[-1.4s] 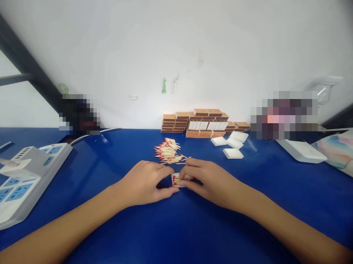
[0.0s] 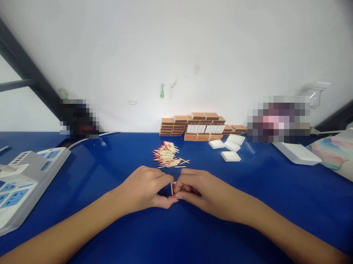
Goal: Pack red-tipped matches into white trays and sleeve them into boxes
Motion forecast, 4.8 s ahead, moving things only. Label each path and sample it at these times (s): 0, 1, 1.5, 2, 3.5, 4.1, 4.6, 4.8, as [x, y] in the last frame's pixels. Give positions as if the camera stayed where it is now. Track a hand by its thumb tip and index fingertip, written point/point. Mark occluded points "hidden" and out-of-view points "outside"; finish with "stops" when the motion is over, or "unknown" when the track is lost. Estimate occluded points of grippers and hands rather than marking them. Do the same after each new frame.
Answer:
white matchbox tray: [174, 188] [175, 191] [178, 189] [177, 187] [180, 190] [179, 187] [181, 188] [182, 190]
right hand: [179, 194]/[182, 199] [183, 196]/[185, 199] [181, 189]/[184, 191] [183, 187]/[188, 190] [189, 171]/[192, 174] [188, 166]/[190, 171] [188, 164]/[188, 163] [187, 163]/[188, 165]

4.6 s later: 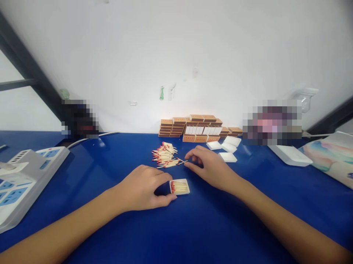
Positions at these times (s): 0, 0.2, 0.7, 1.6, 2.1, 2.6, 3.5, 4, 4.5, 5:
white matchbox tray: [180, 187] [181, 189] [176, 177] [183, 191] [180, 187] [178, 185] [185, 199] [184, 198] [184, 197] [179, 186]
small bunch of red-tipped matches: [183, 162] [181, 164] [176, 173] hidden hidden hidden hidden hidden hidden hidden
small bunch of red-tipped matches: hidden hidden hidden hidden hidden hidden [176, 174] [171, 175] [170, 169] [177, 170]
left hand: [174, 195]/[171, 187] [175, 197]/[171, 188] [171, 184]/[168, 175] [175, 199]/[172, 188] [173, 197]/[168, 189] [173, 194]/[168, 186] [179, 209]/[173, 197] [179, 208]/[172, 197] [177, 205]/[171, 195] [173, 195]/[168, 186]
right hand: [186, 164]/[187, 163] [185, 163]/[187, 165] [183, 168]/[185, 174] [184, 165]/[185, 165] [176, 167]/[179, 169] [189, 162]/[192, 169] [182, 171]/[184, 176] [175, 171]/[176, 176] [173, 168]/[175, 168] [183, 170]/[190, 174]

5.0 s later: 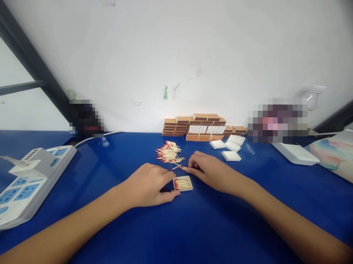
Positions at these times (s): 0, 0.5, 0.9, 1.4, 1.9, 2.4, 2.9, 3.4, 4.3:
white matchbox tray: [183, 183] [180, 178] [179, 176] [182, 178] [181, 180] [182, 179] [182, 180] [182, 180] [186, 188]
small bunch of red-tipped matches: [181, 168] [183, 169] [186, 163] [181, 175] [181, 178] [181, 178] [181, 179] [181, 179] hidden
left hand: [178, 191]/[172, 183] [174, 185]/[170, 179] [174, 183]/[172, 173] [176, 186]/[174, 176] [176, 187]/[173, 179] [176, 187]/[171, 180] [176, 187]/[171, 179] [176, 187]/[172, 179] [179, 195]/[175, 186]
right hand: [187, 168]/[194, 172] [187, 169]/[191, 172] [190, 162]/[194, 166] [186, 174]/[189, 174] [187, 178]/[190, 177] [189, 175]/[192, 179] [188, 176]/[189, 180] [189, 176]/[189, 179] [193, 159]/[192, 161]

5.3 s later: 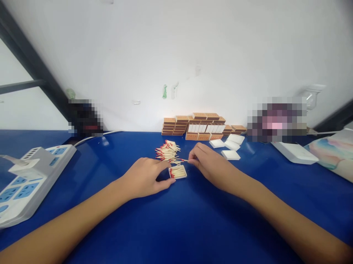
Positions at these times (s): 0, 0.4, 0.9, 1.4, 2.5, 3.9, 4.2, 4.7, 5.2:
white matchbox tray: [178, 172] [177, 176] [182, 179] [184, 178] [179, 166] [178, 159] hidden hidden hidden
brown matchbox sleeve: [238, 127] [238, 127] [238, 127] [239, 127] hidden [191, 153] [182, 168] [179, 157] [170, 116]
red-tipped match: [184, 161] [177, 172] hidden hidden hidden hidden hidden hidden hidden
left hand: [173, 180]/[171, 170] [173, 182]/[171, 174] [178, 186]/[175, 178] [178, 186]/[176, 176] [174, 174]/[171, 164] [176, 170]/[174, 155] [182, 187]/[179, 161] [173, 163]/[173, 152] [168, 120]/[167, 115]
right hand: [190, 159]/[191, 164] [182, 174]/[184, 177] [234, 132]/[236, 134] [239, 128]/[238, 130] unknown

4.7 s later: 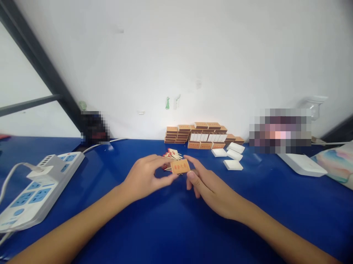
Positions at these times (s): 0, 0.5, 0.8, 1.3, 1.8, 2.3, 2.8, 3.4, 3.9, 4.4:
brown matchbox sleeve: [180, 167] [172, 126] stops
white matchbox tray: [233, 165] [233, 165] [229, 164] [221, 163] [185, 193] [182, 190] [181, 186] stops
small bunch of red-tipped matches: hidden hidden hidden hidden [179, 171] [178, 174] [182, 174] [188, 176] [185, 179] [181, 190]
left hand: [175, 173]/[175, 161] [170, 129]/[169, 124] [171, 131]/[170, 126] [171, 179]/[170, 172] [178, 201]/[177, 187] [176, 199]/[174, 189] [175, 195]/[173, 184] stops
right hand: [188, 170]/[182, 157] [193, 165]/[194, 166] [203, 158]/[207, 163] [226, 171]/[230, 173] [184, 173]/[185, 172] [183, 172]/[186, 174] [189, 173]/[193, 176] [192, 175]/[196, 177] [191, 177]/[193, 181] [188, 185]/[187, 187]

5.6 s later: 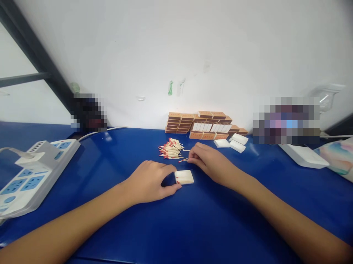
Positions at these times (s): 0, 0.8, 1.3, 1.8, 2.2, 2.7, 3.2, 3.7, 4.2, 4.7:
white matchbox tray: [184, 177] [182, 174] [183, 176] [183, 175] [182, 172] [182, 174] [183, 177] [189, 188] [183, 176] [184, 179]
red-tipped match: [184, 160] [182, 177] hidden hidden hidden hidden hidden hidden hidden hidden
red-tipped match: [186, 150] [186, 150] [188, 150] [190, 158] [185, 167] hidden hidden hidden hidden hidden
small bunch of red-tipped matches: hidden hidden hidden hidden hidden hidden hidden [176, 160] [183, 159] [183, 178]
left hand: [178, 185]/[176, 174] [177, 182]/[173, 173] [178, 184]/[174, 174] [178, 183]/[175, 173] [177, 178]/[175, 170] [178, 183]/[174, 174] [178, 185]/[175, 175] [182, 197]/[178, 187] [177, 184]/[173, 174] [178, 187]/[174, 178]
right hand: [190, 159]/[192, 162] [187, 162]/[189, 164] [191, 150]/[193, 152] [192, 157]/[187, 157] [186, 165]/[185, 166] [187, 172]/[184, 174] [186, 172]/[188, 176] [181, 159]/[182, 160] [188, 158]/[191, 163] [185, 170]/[188, 175]

